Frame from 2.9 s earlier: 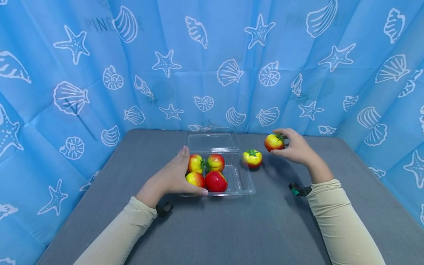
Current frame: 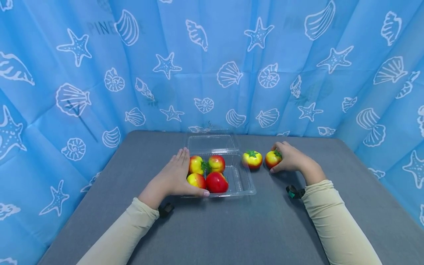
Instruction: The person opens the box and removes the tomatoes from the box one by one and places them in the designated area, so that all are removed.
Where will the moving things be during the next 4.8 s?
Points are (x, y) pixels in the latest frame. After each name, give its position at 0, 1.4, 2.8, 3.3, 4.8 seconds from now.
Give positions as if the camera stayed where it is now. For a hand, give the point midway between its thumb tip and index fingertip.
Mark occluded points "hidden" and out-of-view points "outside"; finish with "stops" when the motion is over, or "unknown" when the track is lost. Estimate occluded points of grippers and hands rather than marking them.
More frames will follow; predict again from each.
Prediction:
right hand: (275, 160) (260, 154) (239, 163) (234, 167) (227, 179)

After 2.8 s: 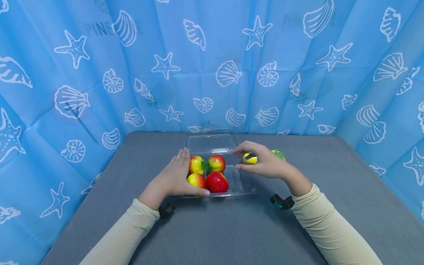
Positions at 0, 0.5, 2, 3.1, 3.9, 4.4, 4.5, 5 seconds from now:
yellow-red tomato: (217, 163) (217, 163) (217, 163) (217, 163) (217, 163) (219, 162) (219, 162) (226, 163)
right hand: (239, 162) (234, 166) (227, 179) stops

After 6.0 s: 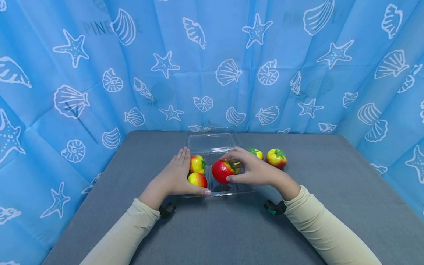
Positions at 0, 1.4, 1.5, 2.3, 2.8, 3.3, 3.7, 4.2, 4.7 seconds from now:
mostly red tomato: (223, 172) (234, 160) (236, 158) (254, 144) (261, 142) (268, 140) (271, 140) (274, 140) (278, 140)
right hand: (228, 171) (236, 160) (238, 158) (257, 144) (263, 141) (270, 139) (272, 138) (275, 137) (280, 138)

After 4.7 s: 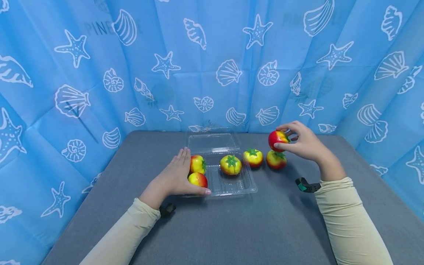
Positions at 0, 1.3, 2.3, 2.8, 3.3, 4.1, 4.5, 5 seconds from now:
mostly red tomato: (278, 141) (283, 144) (287, 145) (292, 146) (295, 152) (293, 155) stops
right hand: (280, 138) (284, 141) (288, 141) (292, 144) (294, 148) (292, 150) (288, 146) (264, 147)

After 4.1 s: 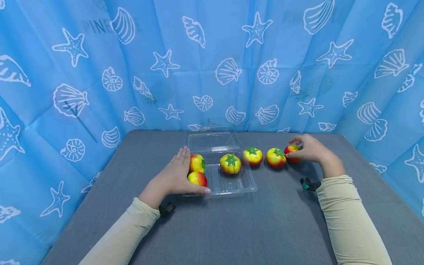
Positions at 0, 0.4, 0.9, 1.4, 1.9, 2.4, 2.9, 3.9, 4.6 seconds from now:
yellow-red tomato: (230, 164) (230, 164) (230, 164) (230, 164) (230, 164) (228, 165) (227, 163) (261, 166) (266, 171)
right hand: (292, 149) (288, 145) (264, 146) (245, 158) (239, 165) (237, 166) (237, 163) (270, 166) (277, 169)

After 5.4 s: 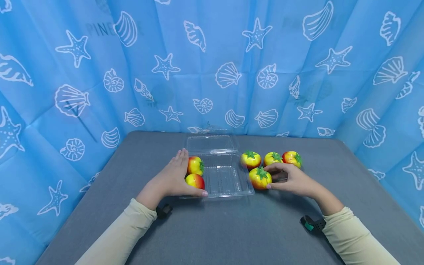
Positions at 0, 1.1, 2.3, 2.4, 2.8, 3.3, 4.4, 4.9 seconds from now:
right hand: (271, 178) (275, 174) (219, 174) (212, 176) (202, 182) (203, 184) (201, 185) (207, 180)

